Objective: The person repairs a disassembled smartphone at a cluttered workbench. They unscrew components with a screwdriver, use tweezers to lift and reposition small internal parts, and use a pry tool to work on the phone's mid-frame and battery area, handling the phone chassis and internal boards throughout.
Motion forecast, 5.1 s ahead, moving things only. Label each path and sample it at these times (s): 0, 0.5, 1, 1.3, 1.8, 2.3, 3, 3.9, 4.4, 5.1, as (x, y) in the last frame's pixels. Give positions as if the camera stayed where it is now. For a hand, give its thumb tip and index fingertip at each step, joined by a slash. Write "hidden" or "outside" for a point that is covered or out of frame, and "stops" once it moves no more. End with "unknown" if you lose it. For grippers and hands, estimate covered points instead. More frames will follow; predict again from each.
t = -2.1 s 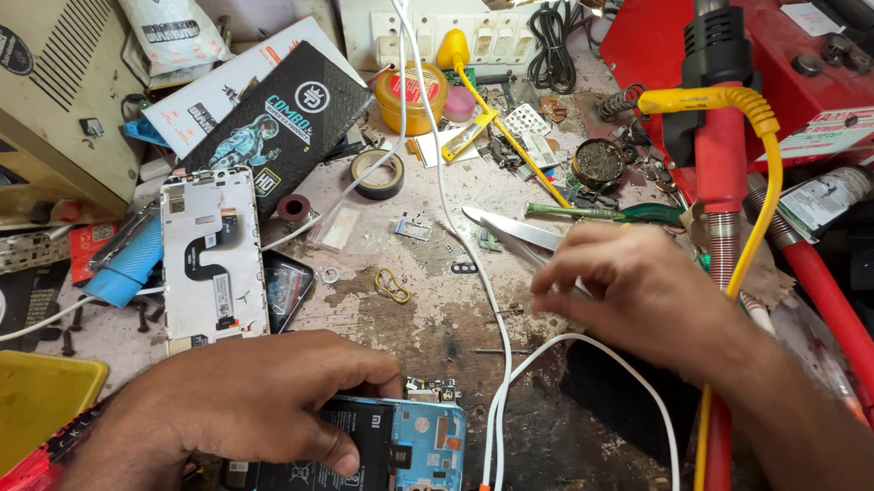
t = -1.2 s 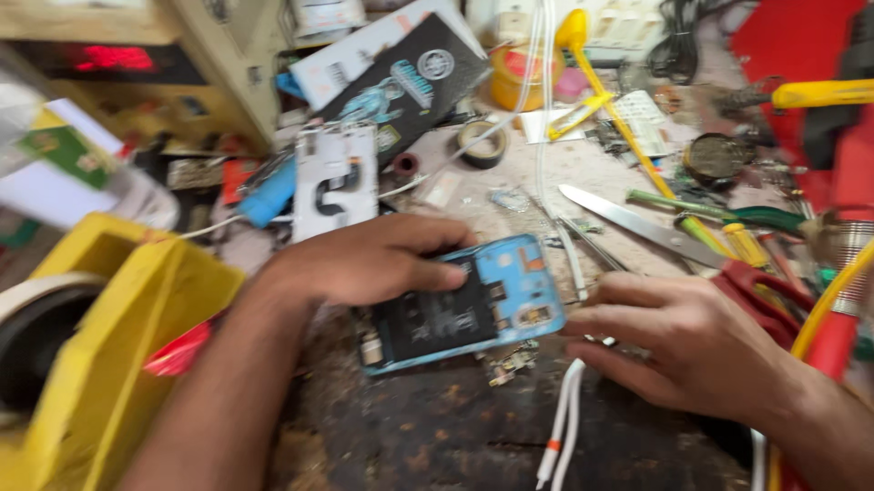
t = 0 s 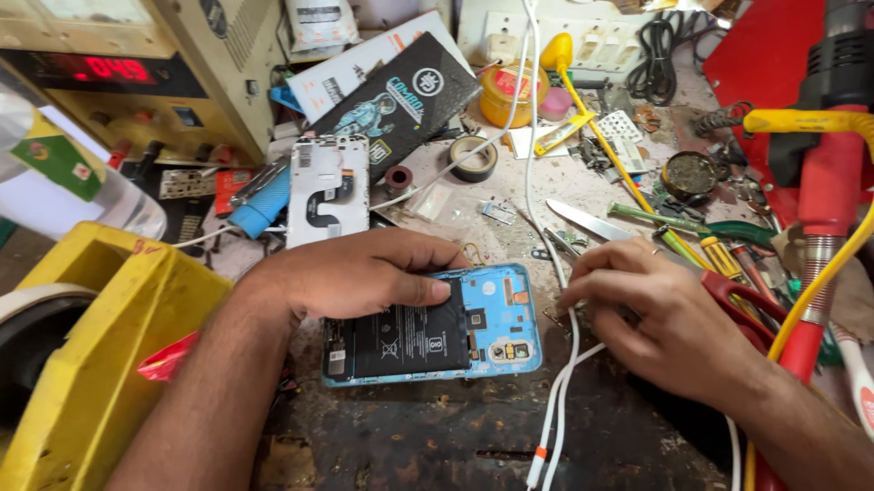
blue phone chassis with black battery: (432, 327) (427, 353) (445, 373) stops
tiny button flex strip: (557, 316) (560, 323) (560, 329) (548, 354) (527, 399) (531, 400) hidden (532, 405) (533, 393) (528, 411)
left hand: (447, 295)/(476, 288) (460, 321)/(480, 300) (473, 350)/(476, 332) (465, 351)/(478, 332) (458, 357)/(476, 328) (460, 357)/(480, 325) (462, 354)/(477, 327) (463, 361)/(473, 317) (486, 324)/(488, 280) (521, 430)/(509, 405)
right hand: (593, 311)/(566, 299) (580, 349)/(602, 332) (581, 345)/(577, 323) (591, 341)/(593, 322) (555, 428)/(545, 403) (555, 418)/(544, 389) (545, 437)/(539, 405) (551, 417)/(542, 396) (552, 394)/(542, 386) (558, 419)/(541, 415)

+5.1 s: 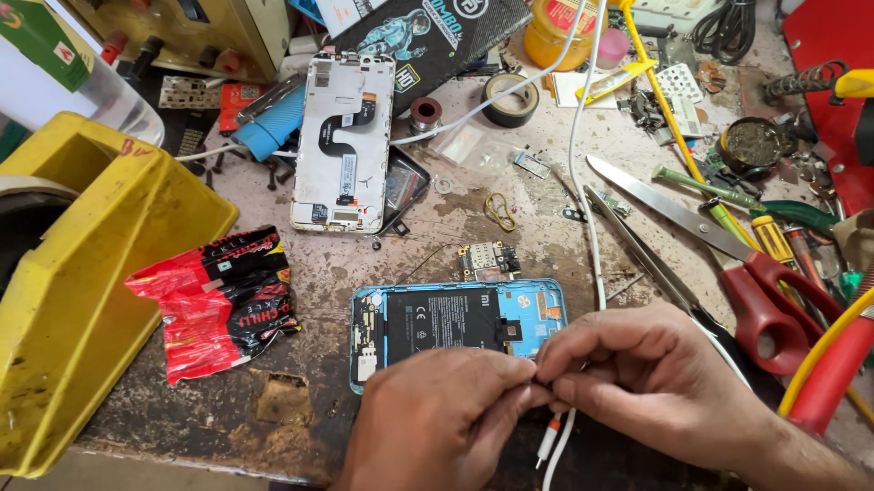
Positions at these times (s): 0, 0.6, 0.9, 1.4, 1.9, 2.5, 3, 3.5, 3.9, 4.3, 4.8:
left hand: (530, 397)/(521, 371) (516, 401)/(503, 378) (508, 402)/(500, 363) (521, 402)/(504, 379) (533, 401)/(528, 367) (509, 384)/(499, 365) (460, 390)/(455, 366) (458, 398)/(450, 370) (466, 399)/(456, 377) stops
right hand: (569, 391)/(551, 384) (568, 395)/(544, 347) (555, 397)/(541, 331) (550, 403)/(535, 371) (557, 398)/(557, 380) (550, 387)/(549, 360) (542, 393)/(538, 372) (540, 400)/(538, 373) (538, 399)/(539, 373) (541, 405)/(541, 374) (540, 408)/(538, 380)

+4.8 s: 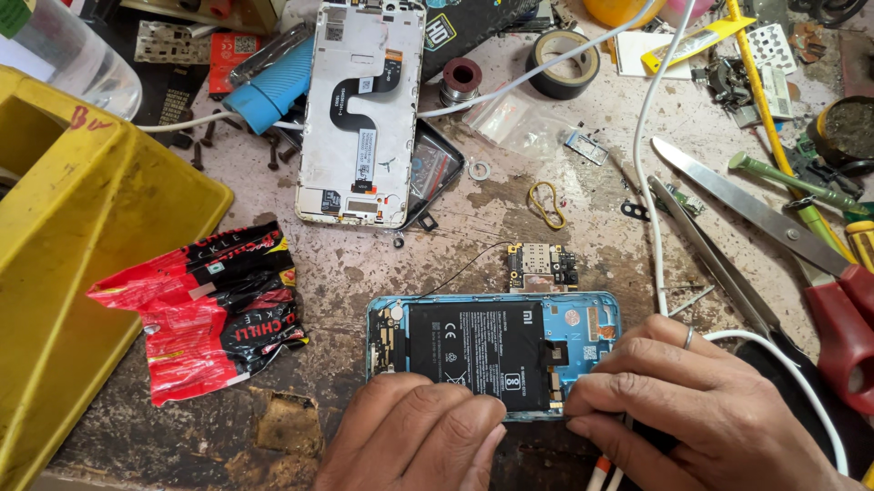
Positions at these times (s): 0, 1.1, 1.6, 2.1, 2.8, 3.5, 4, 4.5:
tiny button flex strip: hidden hidden hidden (575, 443) (572, 452) (564, 468) (558, 478) (561, 449)
left hand: (497, 430)/(492, 408) (499, 461)/(515, 416) (502, 465)/(522, 410) (528, 479)/(548, 435) (531, 481)/(547, 453) (525, 472)/(543, 456) (524, 485)/(540, 465) outside/(531, 445)
right hand: (581, 438)/(580, 406) (581, 436)/(583, 405) (586, 431)/(587, 404) (591, 456)/(614, 434) (580, 461)/(587, 432) (575, 486)/(586, 473) (579, 488)/(590, 476) (576, 464)/(593, 423)

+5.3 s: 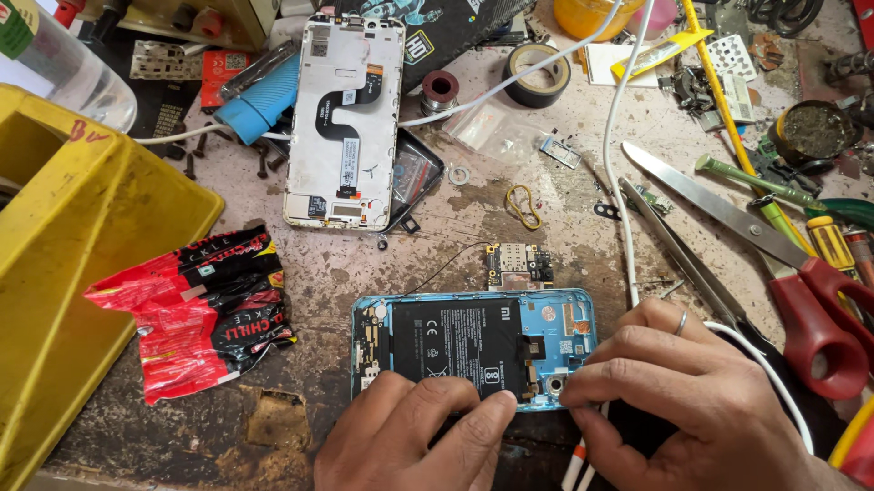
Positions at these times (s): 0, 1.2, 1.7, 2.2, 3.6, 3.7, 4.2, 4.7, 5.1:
blue phone chassis with black battery: (474, 352) (472, 352) (473, 353) (472, 353) (473, 354) (472, 354) (475, 356) (476, 353) (528, 306)
left hand: (500, 424)/(506, 393) (507, 443)/(516, 402) (507, 437)/(497, 415) (506, 434)/(494, 411) (492, 438)/(493, 406) (492, 437)/(494, 405) (505, 429)/(491, 391) (469, 429)/(421, 274) (488, 370)/(494, 252)
right hand: (583, 415)/(579, 396) (570, 424)/(556, 402) (568, 428)/(558, 406) (569, 429)/(555, 407) (566, 429)/(561, 392) (564, 420)/(563, 391) (560, 400)/(546, 367) (563, 402)/(560, 366) (580, 359)/(579, 320)

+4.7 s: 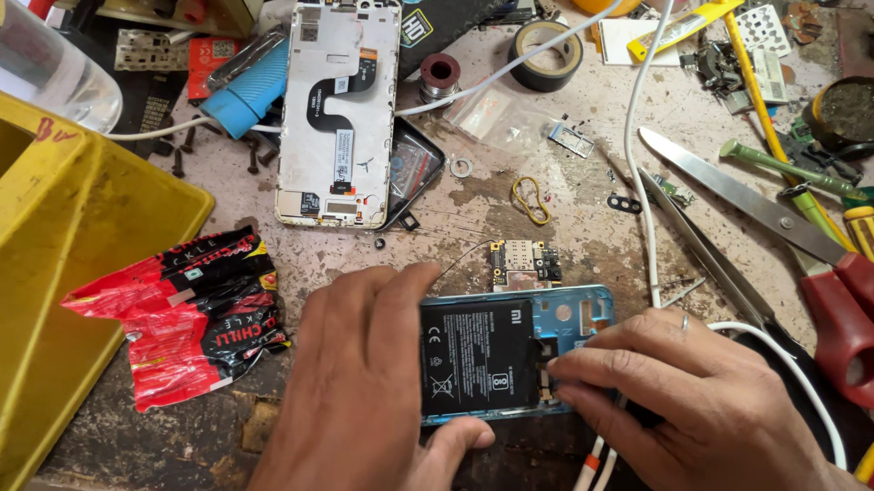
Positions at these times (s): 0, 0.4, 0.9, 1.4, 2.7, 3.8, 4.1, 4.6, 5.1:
blue phone chassis with black battery: (482, 356) (538, 307) (561, 295) (551, 295) (519, 300) (527, 304) stops
metal tweezers: (710, 251) (710, 251) (710, 251) (710, 251) (710, 251) (717, 241) outside (744, 279) (744, 282)
left hand: (475, 435)/(423, 274) (495, 375)/(501, 250) (509, 354)/(529, 234) (513, 356)/(532, 222) (502, 377)/(498, 239) (505, 376)/(501, 254) (504, 376)/(499, 254) (510, 382)/(500, 256) (511, 385)/(506, 240)
right hand: (575, 407)/(572, 370) (594, 363)/(593, 322) (608, 346)/(610, 312) (760, 205)/(766, 198) (809, 188)/(812, 167) (718, 239)/(743, 218) (783, 211)/(766, 209) (694, 341)/(693, 282) (678, 347)/(688, 287)

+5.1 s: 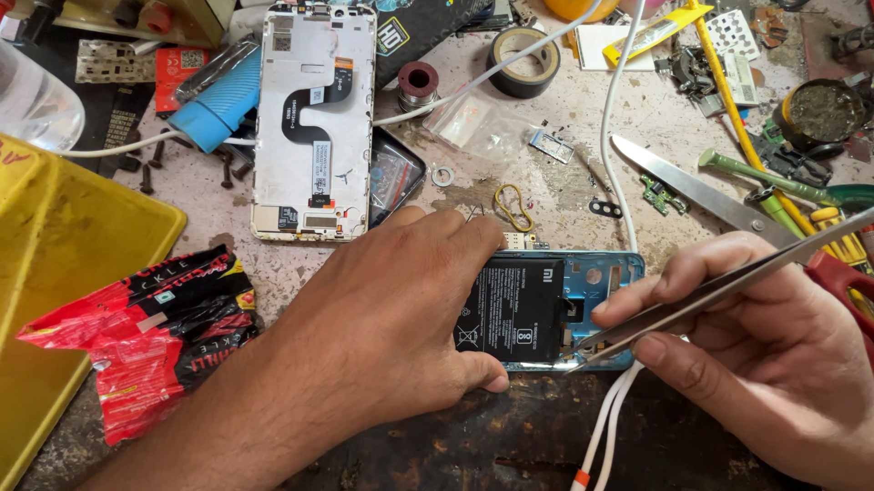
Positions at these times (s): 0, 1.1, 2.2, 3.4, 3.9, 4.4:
blue phone chassis with black battery: (516, 311) (515, 311) (537, 313) (521, 308) stops
metal tweezers: (724, 285) (726, 274) (729, 341) (715, 361) (713, 362) (709, 354)
left hand: (500, 394)/(490, 248) (498, 391)/(482, 254) (501, 382)/(495, 268) (501, 389)/(486, 259) stops
right hand: (662, 349)/(670, 290) (664, 326)/(682, 271) (664, 369)/(710, 322) (648, 374)/(691, 344) (649, 372)/(693, 346) (649, 370)/(692, 333)

